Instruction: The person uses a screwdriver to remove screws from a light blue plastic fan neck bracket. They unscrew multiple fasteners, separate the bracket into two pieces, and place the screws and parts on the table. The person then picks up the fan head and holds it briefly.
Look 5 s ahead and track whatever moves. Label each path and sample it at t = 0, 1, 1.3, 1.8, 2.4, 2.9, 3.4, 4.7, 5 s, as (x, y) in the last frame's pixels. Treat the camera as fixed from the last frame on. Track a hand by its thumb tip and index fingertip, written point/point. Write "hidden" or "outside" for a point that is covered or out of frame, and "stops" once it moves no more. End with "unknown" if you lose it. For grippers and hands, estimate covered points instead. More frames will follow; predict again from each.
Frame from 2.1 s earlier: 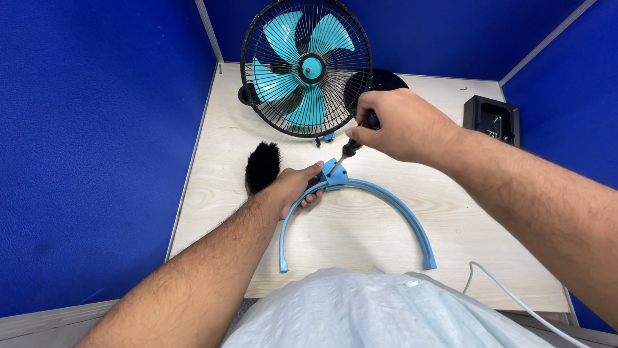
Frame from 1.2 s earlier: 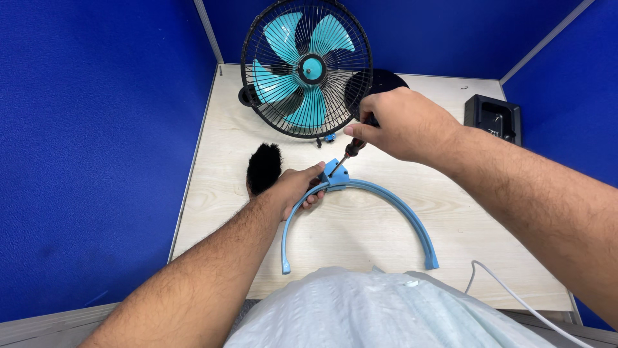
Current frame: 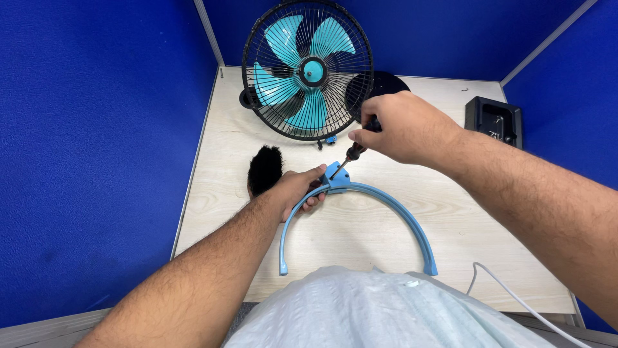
black and red screwdriver: (356, 149) (353, 149) (353, 147) (355, 149) (358, 148) (364, 146) (370, 140) (354, 150) (351, 148)
right hand: (358, 141)/(375, 132) (360, 142)/(376, 135) (349, 144)/(351, 115) (342, 140)/(353, 117) (356, 136)/(381, 137) (366, 135)/(379, 133) (374, 128)/(384, 128) (356, 142)/(382, 137) (342, 148)/(343, 126)

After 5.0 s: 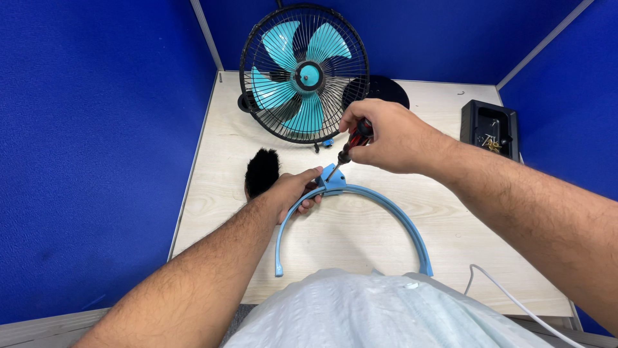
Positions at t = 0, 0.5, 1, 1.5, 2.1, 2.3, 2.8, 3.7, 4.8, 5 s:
light blue curved fan bracket: (335, 185) (335, 185) (336, 185) (336, 185) (337, 185) (333, 179) (369, 121) (396, 224) (348, 162) (341, 167)
black and red screwdriver: (349, 151) (350, 151) (351, 151) (352, 150) (365, 143) (385, 131) (510, 102) (460, 227) (483, 191) (462, 200)
left hand: (321, 170)/(317, 191) (320, 170)/(318, 190) (320, 172)/(319, 191) (321, 172)/(320, 191) (321, 172)/(319, 193) (317, 166)/(319, 189) (361, 122)/(353, 124) (385, 248)/(367, 227) (335, 165)/(339, 177) (328, 168)/(332, 182)
right hand: (339, 151)/(341, 129) (352, 140)/(378, 140) (356, 142)/(374, 138) (355, 146)/(350, 120) (365, 131)/(368, 126) (402, 120)/(403, 114) (570, 84)/(567, 81) (486, 241)/(475, 229) (518, 207)/(502, 198) (494, 211)/(480, 205)

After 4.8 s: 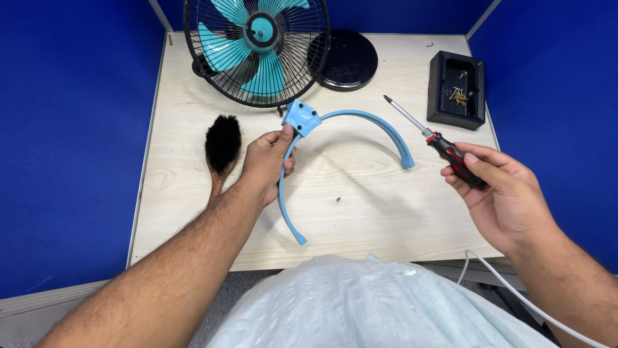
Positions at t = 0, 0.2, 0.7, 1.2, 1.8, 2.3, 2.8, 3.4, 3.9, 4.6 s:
light blue curved fan bracket: (305, 122) (299, 128) (299, 147) (300, 145) (307, 139) (302, 140) (298, 136) stops
black and red screwdriver: (438, 143) (418, 154) (419, 164) (418, 152) (434, 143) (379, 116) (318, 98) (291, 92) (294, 95) (289, 99)
left hand: (290, 125)/(296, 139) (285, 130)/(292, 146) (299, 167)/(279, 156) (332, 214)/(329, 198) (322, 163)/(299, 125) (306, 151)/(283, 126) (305, 149)/(285, 126) (301, 149)/(286, 120) stops
right hand: (470, 156)/(456, 149) (448, 162)/(436, 158) (444, 168)/(433, 165) (444, 158)/(433, 154) (464, 155)/(455, 149) (394, 124)/(398, 111) (319, 88)/(326, 85) (286, 83)/(294, 65) (290, 93)/(303, 78) (283, 98)/(294, 83)

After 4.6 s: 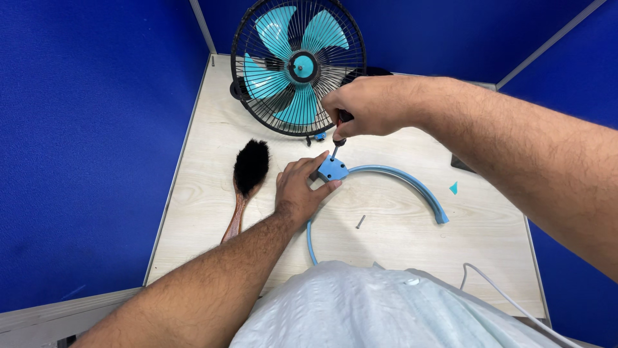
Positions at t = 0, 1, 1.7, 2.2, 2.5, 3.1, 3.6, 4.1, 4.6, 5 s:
right hand: (336, 137)/(346, 124) (339, 123)/(366, 127) (339, 125)/(353, 113) (335, 141)/(338, 133) (345, 130)/(366, 132) (347, 136)/(359, 134) (350, 134)/(358, 114) (344, 136)/(348, 127) (342, 145)/(349, 132) (343, 131)/(372, 138)

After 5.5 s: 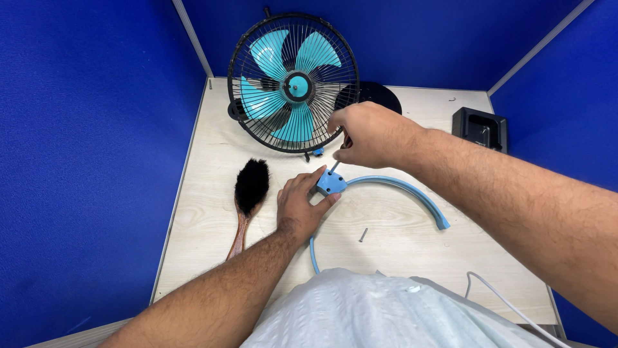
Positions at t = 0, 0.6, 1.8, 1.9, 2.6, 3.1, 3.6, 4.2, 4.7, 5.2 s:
right hand: (340, 156)/(338, 133) (337, 156)/(329, 134) (339, 154)/(335, 147) (332, 151)/(335, 124) (340, 144)/(363, 151) (333, 148)/(357, 139) (334, 147)/(351, 142) (325, 161)/(327, 133) (337, 164)/(340, 147) (343, 154)/(347, 144)

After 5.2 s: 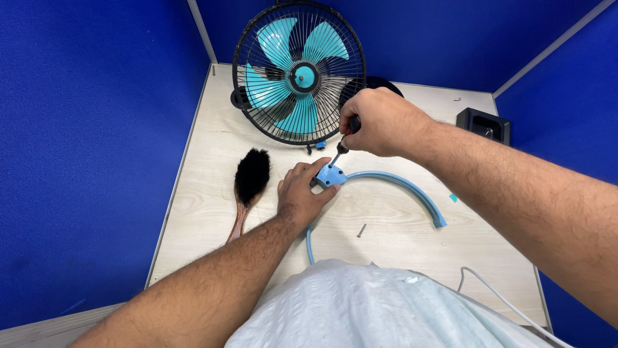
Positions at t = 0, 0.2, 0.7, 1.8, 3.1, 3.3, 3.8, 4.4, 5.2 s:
left hand: (336, 189)/(328, 161) (336, 189)/(328, 161) (337, 189)/(328, 159) (347, 187)/(336, 155) (334, 189)/(318, 165) (333, 190)/(317, 171) (335, 190)/(318, 168) stops
right hand: (348, 144)/(352, 134) (346, 148)/(346, 126) (347, 140)/(341, 122) (351, 141)/(351, 127) (341, 135)/(354, 126) (329, 149)/(337, 139) (344, 132)/(363, 122) (340, 128)/(369, 136) (346, 136)/(352, 125)

